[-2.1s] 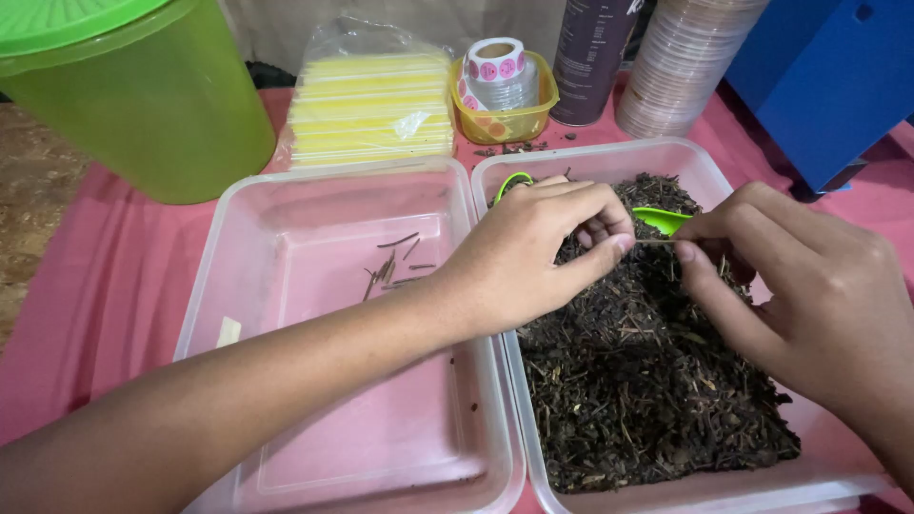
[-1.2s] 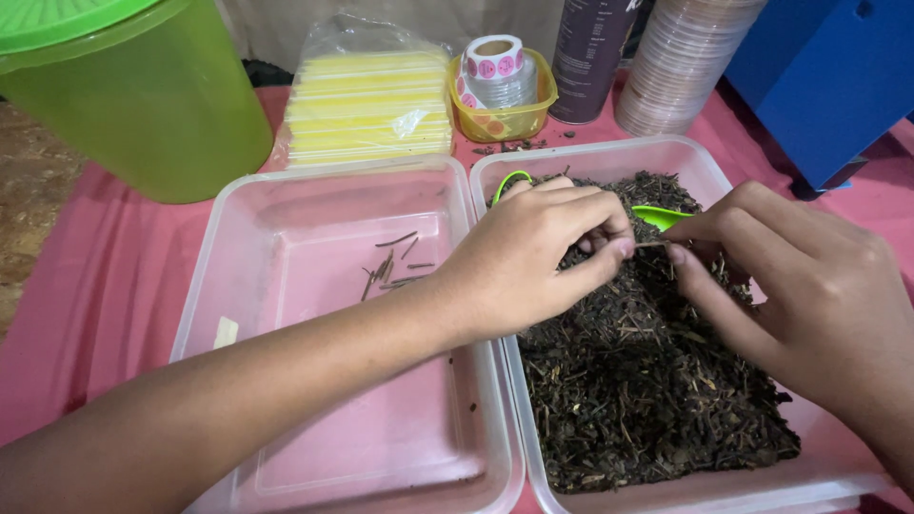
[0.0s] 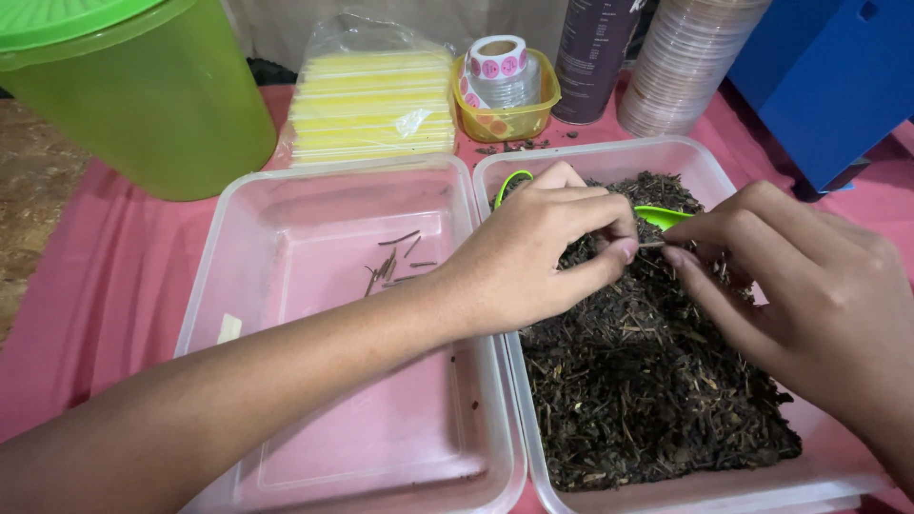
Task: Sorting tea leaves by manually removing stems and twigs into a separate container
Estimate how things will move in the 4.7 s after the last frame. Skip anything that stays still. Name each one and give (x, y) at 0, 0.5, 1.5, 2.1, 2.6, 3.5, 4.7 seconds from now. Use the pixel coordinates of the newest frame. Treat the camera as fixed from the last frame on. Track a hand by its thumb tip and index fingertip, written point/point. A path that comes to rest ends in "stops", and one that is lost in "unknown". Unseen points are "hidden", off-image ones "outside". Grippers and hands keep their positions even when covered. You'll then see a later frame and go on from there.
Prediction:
thin brown tea stem: (650, 246) (662, 259) (662, 280) (652, 280) (655, 275) (648, 277) (655, 283)
left hand: (634, 251)/(621, 253) (642, 270)/(659, 256) (658, 308)/(652, 276) (642, 280)/(643, 271) (637, 279)/(648, 268) (650, 273)/(655, 265) (651, 277)/(657, 271)
right hand: (671, 251)/(674, 238) (669, 255)/(683, 251) (660, 286)/(694, 282) (652, 299)/(674, 280) (662, 289)/(685, 278) (653, 295)/(667, 276) (657, 300)/(666, 280)

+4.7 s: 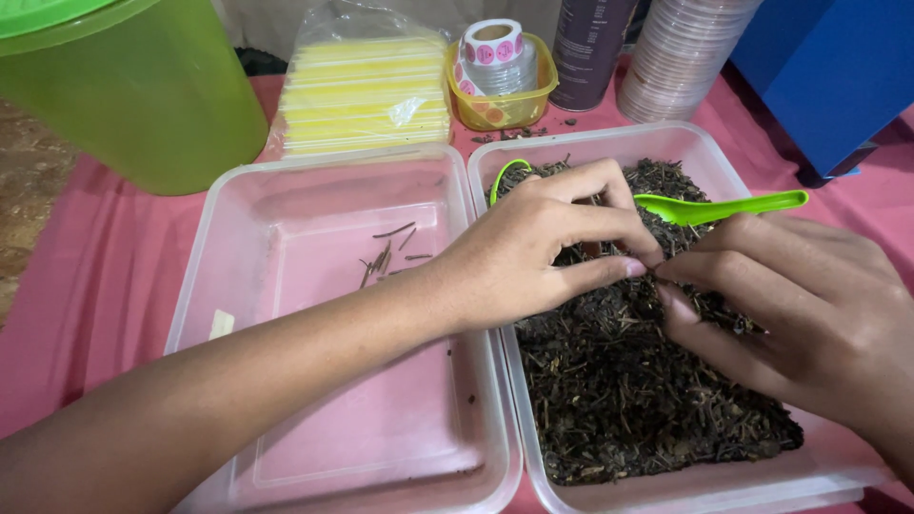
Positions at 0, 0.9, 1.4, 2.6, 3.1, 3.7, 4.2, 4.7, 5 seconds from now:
thin brown tea stem: (653, 274) (651, 276) (650, 279) (652, 266) (658, 257) (478, 241) (367, 231) (363, 249) (380, 246)
left hand: (649, 268)/(656, 261) (648, 263)/(653, 263) (648, 265)/(652, 267) (648, 258)/(656, 258) (652, 260)/(643, 251) (635, 251)/(636, 224) (383, 252)/(374, 242) (335, 260)/(335, 259) (364, 251)/(346, 238)
right hand: (655, 291)/(664, 270) (658, 298)/(662, 278) (670, 299)/(660, 283) (670, 294)/(659, 266) (666, 264)/(688, 255) (663, 264)/(650, 246) (444, 235)/(425, 226) (398, 237)/(402, 221) (465, 233)/(473, 221)

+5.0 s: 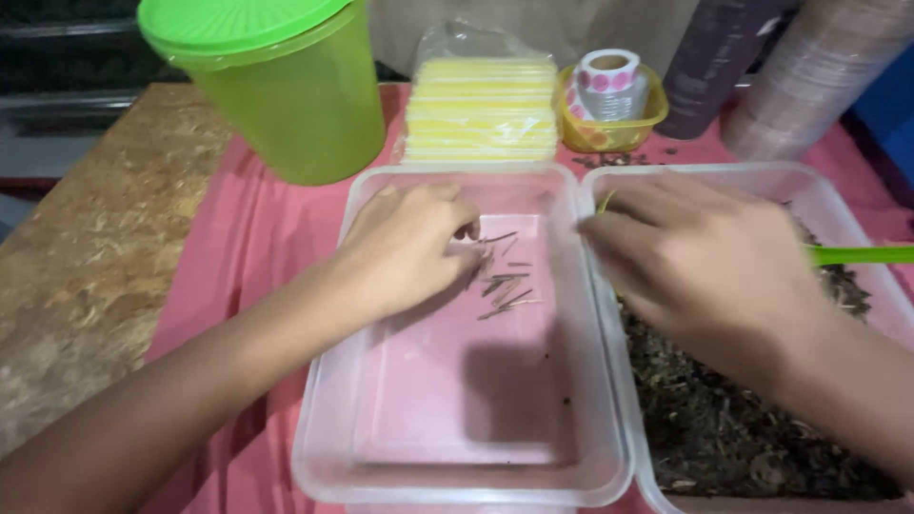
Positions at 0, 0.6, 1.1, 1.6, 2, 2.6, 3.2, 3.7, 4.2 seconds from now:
green plastic spoon: (845, 256) (839, 260) (841, 245) (843, 245) (861, 242) (828, 270) (882, 239) (882, 269) (882, 269)
left hand: (481, 251)/(463, 238) (761, 301)/(753, 257) (779, 306)/(769, 290) (778, 349)/(822, 304) (771, 334)/(799, 299) (778, 295)/(758, 267) (770, 273)/(768, 239) (784, 277)/(775, 248) (789, 279)/(777, 251)
right hand: (594, 247)/(599, 237) (853, 256)/(850, 253) (868, 234)/(893, 260) (867, 243)/(887, 256) (880, 234)/(902, 253) (839, 291)/(868, 292) (909, 241)/(903, 227) outside outside/(904, 246)

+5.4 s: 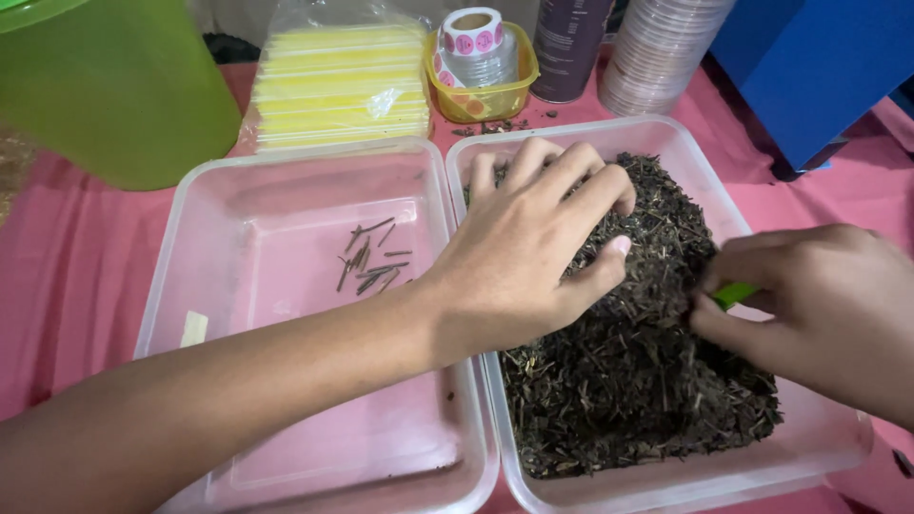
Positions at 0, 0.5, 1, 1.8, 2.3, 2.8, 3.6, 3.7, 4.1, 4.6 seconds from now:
green plastic spoon: (728, 294) (740, 271) (751, 352) (724, 252) (750, 221) (735, 330) (669, 240) (657, 223) (736, 313) (761, 379)
left hand: (622, 248)/(616, 220) (626, 246)/(620, 214) (636, 245)/(620, 215) (625, 219)/(616, 213) (638, 247)/(630, 221) (640, 243)/(630, 225) (634, 234)/(630, 228) (632, 231)/(636, 224) (626, 234)/(633, 208) (632, 240)/(634, 214)
right hand: (698, 311)/(706, 315) (785, 238)/(768, 247) (713, 356)/(742, 367) (699, 257)/(684, 236) (813, 222)/(786, 192) (730, 321)/(739, 321) (699, 252)/(665, 208) (706, 249)/(670, 193) (741, 315)/(738, 286) (772, 383)/(819, 391)

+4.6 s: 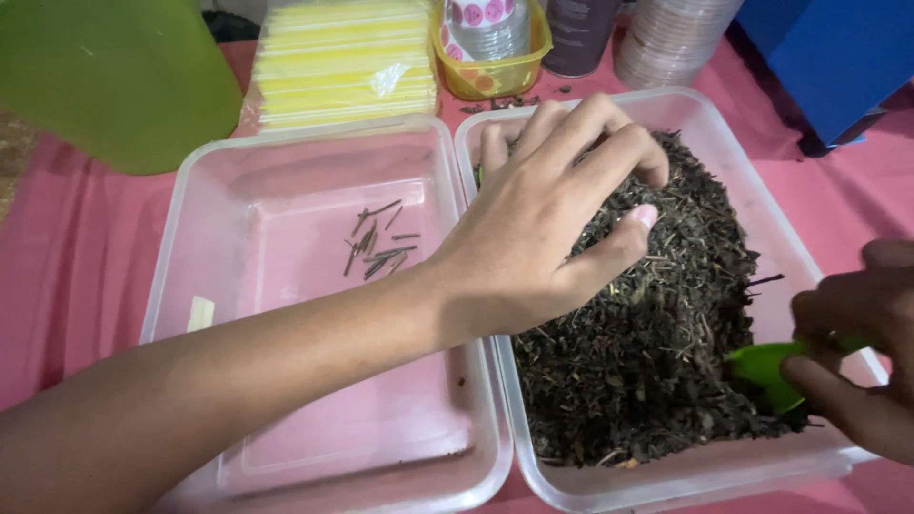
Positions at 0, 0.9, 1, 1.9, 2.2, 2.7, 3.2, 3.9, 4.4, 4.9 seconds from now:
green plastic spoon: (778, 364) (742, 365) (717, 365) (688, 233) (717, 202) (755, 242) (769, 246) (767, 252) (743, 274) (757, 245)
left hand: (650, 217)/(651, 191) (628, 176)/(632, 149) (623, 173)/(626, 146) (606, 158)/(612, 139) (612, 173)/(609, 167) (651, 229)/(630, 262) (627, 251)/(603, 261) (645, 264)/(618, 256) (631, 240)/(610, 254) (609, 164)/(619, 217)
right hand: (790, 367)/(840, 376) (720, 395)/(705, 389) (708, 392)/(683, 381) (718, 198)/(716, 236) (765, 157)/(763, 217) (767, 188)/(788, 236) (793, 202)/(807, 235) (799, 194)/(858, 219) (738, 233)/(764, 268) (790, 196)/(820, 224)

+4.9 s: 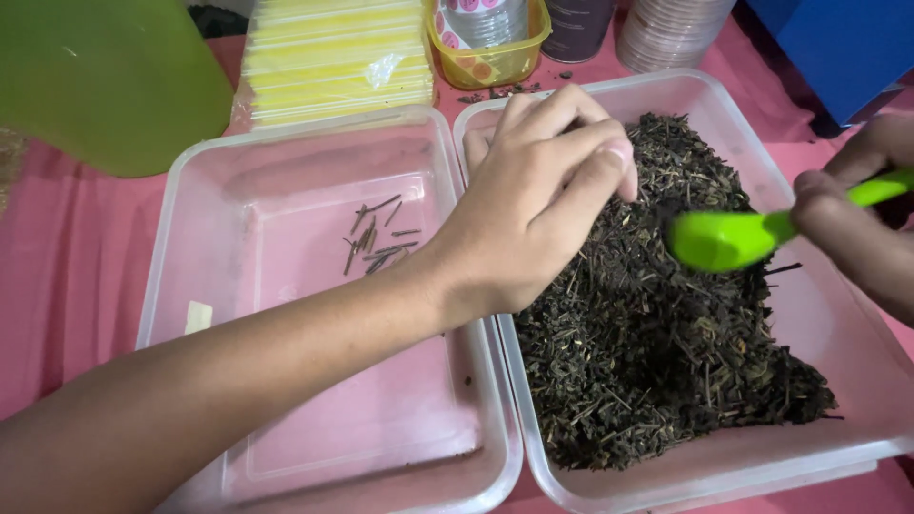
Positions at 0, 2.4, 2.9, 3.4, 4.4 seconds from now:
green plastic spoon: (768, 230) (787, 174) (793, 163) (754, 162) (698, 179)
left hand: (620, 149)/(629, 205) (621, 278)/(592, 283) (613, 317)/(594, 295) (651, 205)/(644, 206) (650, 245)/(673, 209)
right hand: (803, 178)/(834, 206) (879, 198)/(868, 178) (881, 182)/(898, 174) (791, 165)/(801, 172) (695, 232)/(700, 227)

